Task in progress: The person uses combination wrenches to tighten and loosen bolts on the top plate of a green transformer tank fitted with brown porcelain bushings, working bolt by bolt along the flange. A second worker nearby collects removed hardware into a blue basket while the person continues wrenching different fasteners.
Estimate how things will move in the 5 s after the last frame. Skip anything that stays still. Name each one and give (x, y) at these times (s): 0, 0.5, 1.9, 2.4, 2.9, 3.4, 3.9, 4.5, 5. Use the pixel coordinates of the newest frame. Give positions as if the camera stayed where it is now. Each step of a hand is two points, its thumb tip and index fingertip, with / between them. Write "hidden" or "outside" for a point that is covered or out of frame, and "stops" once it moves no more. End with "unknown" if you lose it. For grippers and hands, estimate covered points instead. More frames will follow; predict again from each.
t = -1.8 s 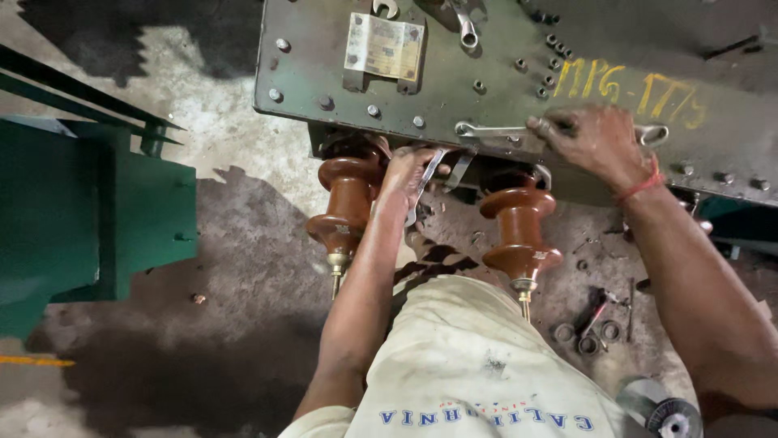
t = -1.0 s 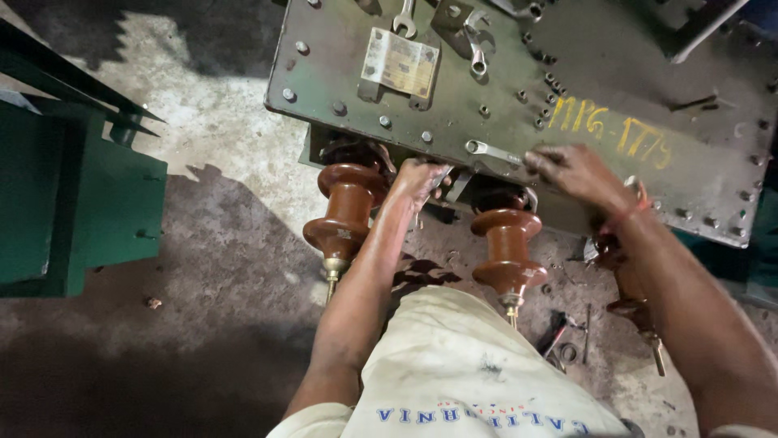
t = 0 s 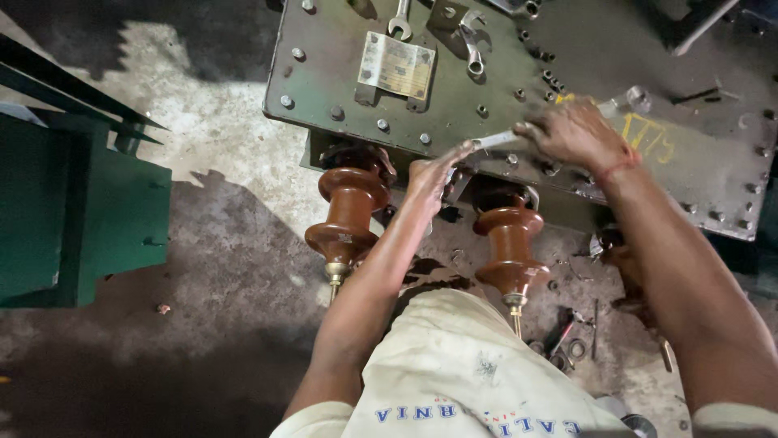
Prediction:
long silver ring spanner: (553, 122) (543, 189) (526, 99) (530, 86) (555, 100) (551, 149) (506, 189) (509, 172) (495, 196)
short open-ended wrench: (440, 195) (443, 196) hidden hidden hidden hidden (414, 200) stops
steel hex bolt: (470, 146) (471, 144) (477, 107) (481, 99) (477, 112) (466, 131) (450, 145) stops
left hand: (460, 153)/(459, 164) (469, 141)/(466, 147) (484, 106)/(472, 126) (479, 99)/(469, 116) (477, 113)/(471, 127) (468, 131)/(461, 140) (438, 135)/(437, 140) stops
right hand: (524, 130)/(533, 134) (517, 182)/(521, 183) (490, 80)/(507, 75) (493, 76)/(509, 67) (539, 108)/(561, 89) (517, 147)/(528, 139) (480, 181)/(484, 183) (489, 163)/(497, 168) (482, 186)/(490, 196)

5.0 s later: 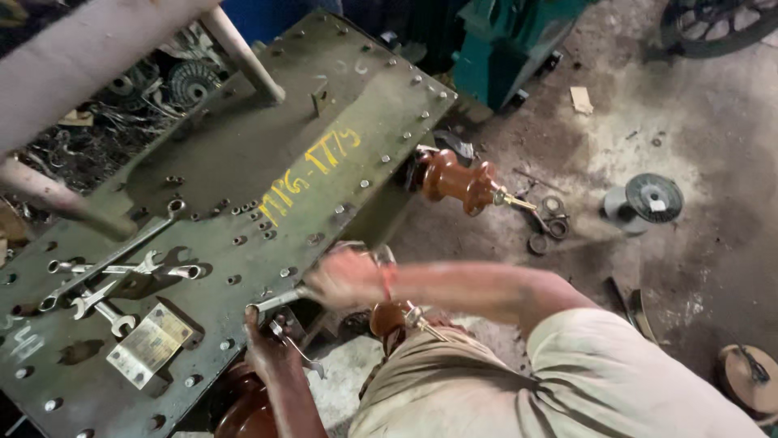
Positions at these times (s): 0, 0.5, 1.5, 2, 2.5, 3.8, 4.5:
long silver ring spanner: (321, 283) (329, 293) (328, 316) (319, 277) (302, 251) (327, 278) (309, 232)
short open-ended wrench: (297, 348) (296, 347) (297, 345) (292, 336) (287, 333) (288, 337) hidden
right hand: (305, 294)/(321, 286) (317, 306)/(332, 303) (318, 300)/(324, 299) (305, 291)/(316, 284) (288, 274)/(319, 260) (310, 290)/(321, 283) (289, 259)/(308, 234)

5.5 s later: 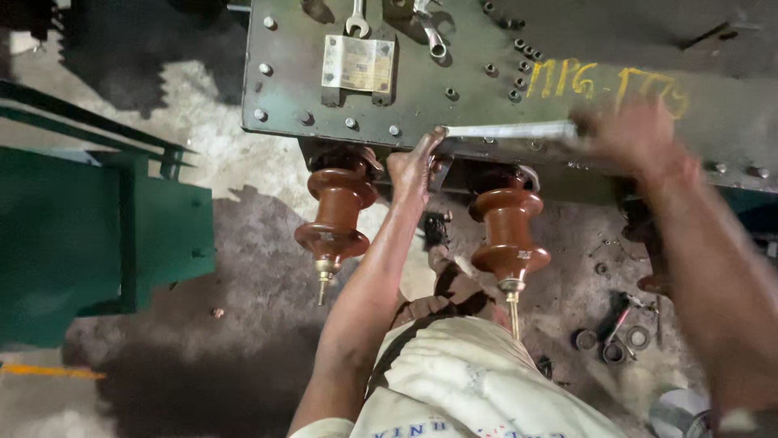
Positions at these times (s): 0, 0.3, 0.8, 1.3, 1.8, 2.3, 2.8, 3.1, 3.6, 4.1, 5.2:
long silver ring spanner: (553, 129) (545, 120) (539, 154) (541, 122) (542, 108) (505, 185) (538, 112) (533, 137) (537, 99) (499, 180) (506, 163)
left hand: (437, 130)/(435, 151) (437, 128)/(427, 159) (436, 128)/(428, 156) (432, 119)/(426, 147) (435, 131)/(424, 163) (431, 118)/(423, 150) (431, 129)/(421, 160) (431, 117)/(427, 144) (434, 128)/(427, 160) (435, 111)/(428, 142) (433, 102)/(429, 130)
right hand: (550, 148)/(573, 121) (536, 135)/(559, 100) (549, 167)/(567, 151) (522, 136)/(566, 129) (541, 134)/(572, 115) (504, 182)/(538, 197) (536, 123)/(560, 95) (518, 151)/(575, 151) (543, 114)/(566, 96) (510, 183)/(532, 180) (508, 177)/(539, 181)

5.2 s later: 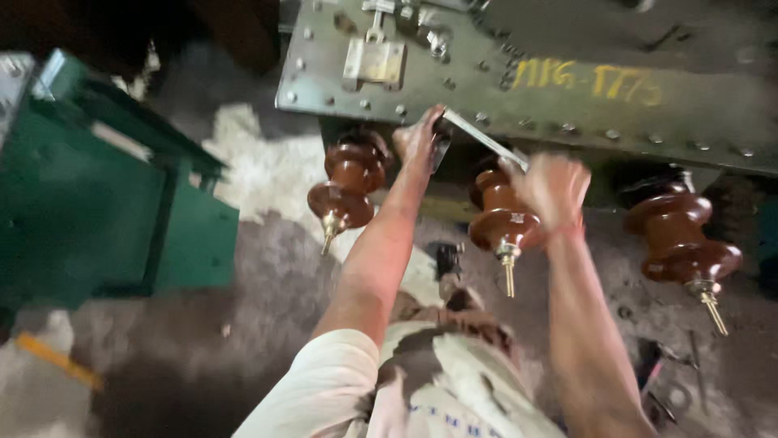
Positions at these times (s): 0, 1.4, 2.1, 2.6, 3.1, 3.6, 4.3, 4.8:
long silver ring spanner: (504, 152) (549, 89) (570, 99) (555, 116) (557, 107) (560, 101) (563, 107) (531, 171)
short open-ended wrench: hidden (484, 192) (474, 191) (467, 180) (472, 182) (486, 189) (500, 185) (499, 185)
left hand: (441, 103)/(438, 130) (462, 147)/(469, 148) (455, 150)/(474, 159) (464, 157)/(460, 162) (474, 155)/(465, 148) (479, 145)/(479, 141) stops
right hand: (506, 162)/(536, 171) (563, 128)/(556, 150) (590, 112)/(561, 128) (548, 114)/(559, 123) (540, 106)/(540, 105) (541, 103)/(548, 100) (544, 108)/(554, 114) (531, 165)/(525, 168)

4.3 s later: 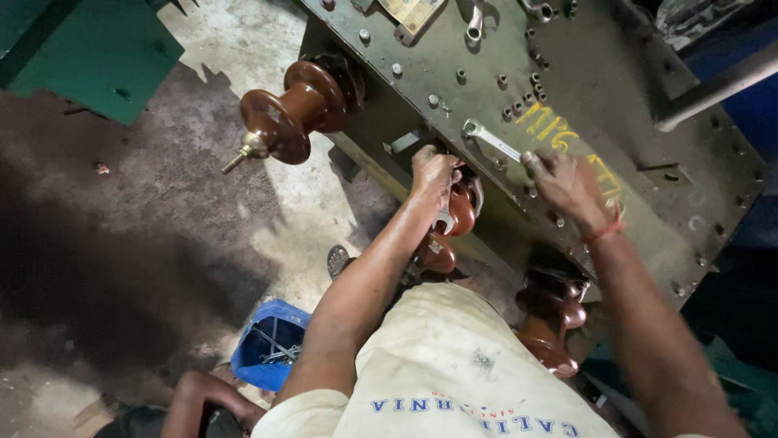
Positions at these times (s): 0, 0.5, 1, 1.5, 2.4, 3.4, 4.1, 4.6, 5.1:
long silver ring spanner: (542, 169) (478, 208) (451, 213) (504, 64) (495, 198) (509, 196) hidden hidden hidden
short open-ended wrench: (447, 201) (446, 200) (445, 206) (451, 203) (447, 202) (453, 204) (459, 207) (444, 216) (419, 203)
left hand: (455, 157)/(455, 151) (454, 158)/(452, 153) (461, 161)/(458, 158) (462, 160)/(459, 154) (453, 160)/(456, 152) (465, 153)/(464, 151) (481, 153)/(474, 150) (474, 146)/(466, 152) (444, 163)/(443, 156)
right hand: (527, 159)/(531, 169) (482, 204)/(476, 202) (445, 283)/(429, 248) outside (528, 226)/(523, 227) (504, 215)/(515, 204) (349, 85)/(358, 71) unknown

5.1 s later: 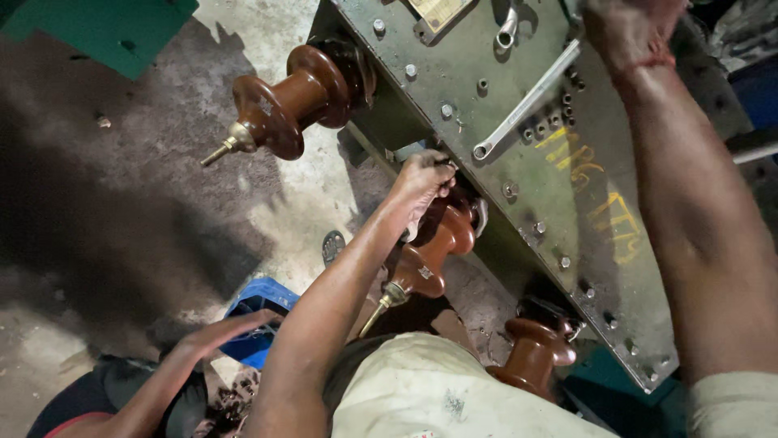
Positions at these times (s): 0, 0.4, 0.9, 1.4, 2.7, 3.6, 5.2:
long silver ring spanner: hidden (530, 243) (436, 220) hidden (563, 220) (555, 73) hidden
short open-ended wrench: (421, 209) (450, 221) (445, 217) (440, 214) (442, 210) (444, 219) (436, 217)
left hand: (453, 171)/(454, 163) (472, 172)/(469, 173) (477, 168)/(477, 168) (469, 167)/(469, 164) (473, 166)/(475, 165) (471, 170)/(477, 166) (467, 169)/(470, 160)

